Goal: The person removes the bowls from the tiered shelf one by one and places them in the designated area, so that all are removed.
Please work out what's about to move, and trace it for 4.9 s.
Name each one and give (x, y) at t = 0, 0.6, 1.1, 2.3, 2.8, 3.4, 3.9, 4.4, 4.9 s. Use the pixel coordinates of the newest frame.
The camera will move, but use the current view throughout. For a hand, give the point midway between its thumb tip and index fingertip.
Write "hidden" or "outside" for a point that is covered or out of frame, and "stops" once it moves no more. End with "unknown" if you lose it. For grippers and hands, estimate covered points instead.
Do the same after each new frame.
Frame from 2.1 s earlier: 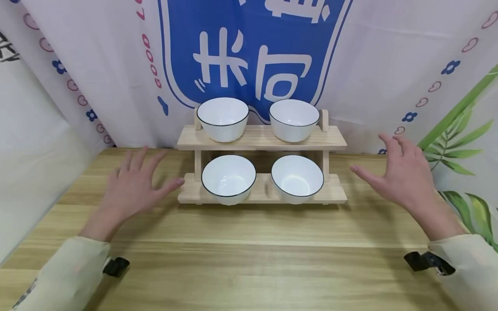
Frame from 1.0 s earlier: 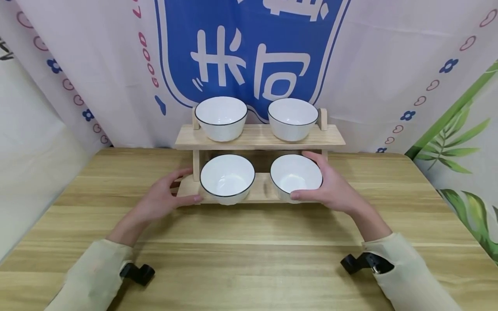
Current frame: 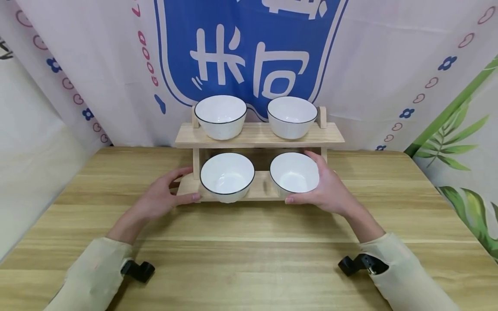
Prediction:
white bowl with dark rim: (294, 176) (294, 176) (295, 176) (270, 201) (254, 218) (238, 232) (229, 238) (224, 242) (218, 242)
right hand: (289, 172) (289, 172) (289, 172) (264, 199) (248, 216) (233, 229) (226, 235) (221, 239) (215, 239)

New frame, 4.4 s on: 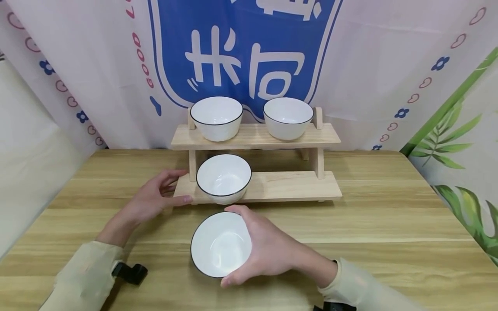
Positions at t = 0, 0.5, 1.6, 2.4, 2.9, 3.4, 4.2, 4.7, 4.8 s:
white bowl with dark rim: (221, 244) (215, 244) (203, 244) stops
right hand: (218, 241) (212, 241) (201, 241) (198, 234) (197, 227) (214, 198) (235, 173) (228, 175) (226, 175)

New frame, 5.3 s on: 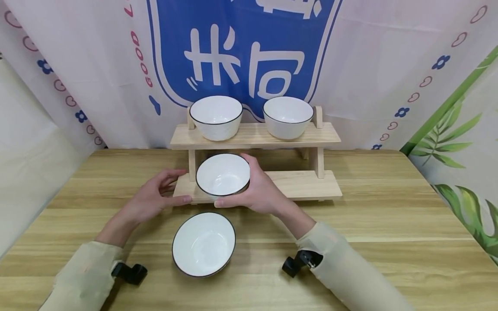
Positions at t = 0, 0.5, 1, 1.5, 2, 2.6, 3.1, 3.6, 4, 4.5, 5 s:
white bowl with dark rim: (223, 177) (222, 177) (222, 177) (227, 179) (230, 182) (238, 192) (252, 203) (258, 214) (266, 227) (268, 235) (268, 237)
right hand: (222, 175) (219, 175) (218, 174) (224, 176) (229, 179) (236, 189) (247, 201) (255, 212) (262, 226) (264, 235) (264, 237)

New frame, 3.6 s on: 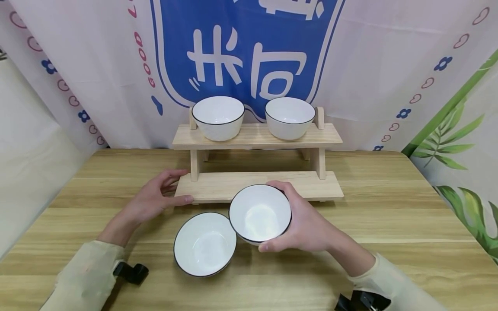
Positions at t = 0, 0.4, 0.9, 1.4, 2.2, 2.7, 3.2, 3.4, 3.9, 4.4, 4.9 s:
white bowl with dark rim: (260, 214) (268, 228) (269, 236) stops
right hand: (257, 212) (264, 226) (266, 236) (266, 237) (267, 235) (280, 210) (295, 179) (299, 168) (308, 137) (302, 120) (295, 112)

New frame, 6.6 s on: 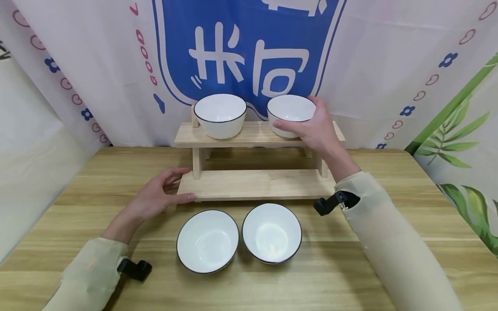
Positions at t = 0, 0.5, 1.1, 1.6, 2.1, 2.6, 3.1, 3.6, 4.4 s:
white bowl with dark rim: (291, 116) (293, 118) (298, 123) (303, 127) (307, 131) (314, 139) (327, 159) (328, 183) (334, 213)
right hand: (286, 108) (287, 110) (292, 116) (297, 121) (302, 125) (309, 134) (320, 153) (320, 180) (327, 212)

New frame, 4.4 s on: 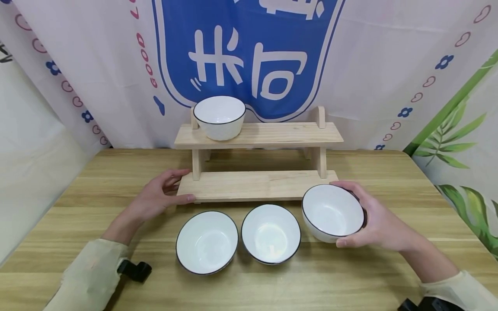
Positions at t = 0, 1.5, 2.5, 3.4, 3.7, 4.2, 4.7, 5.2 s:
white bowl with dark rim: (332, 213) (329, 231) stops
right hand: (326, 212) (325, 230) (326, 210) (262, 139) (247, 127) (231, 114) (220, 112) (218, 111)

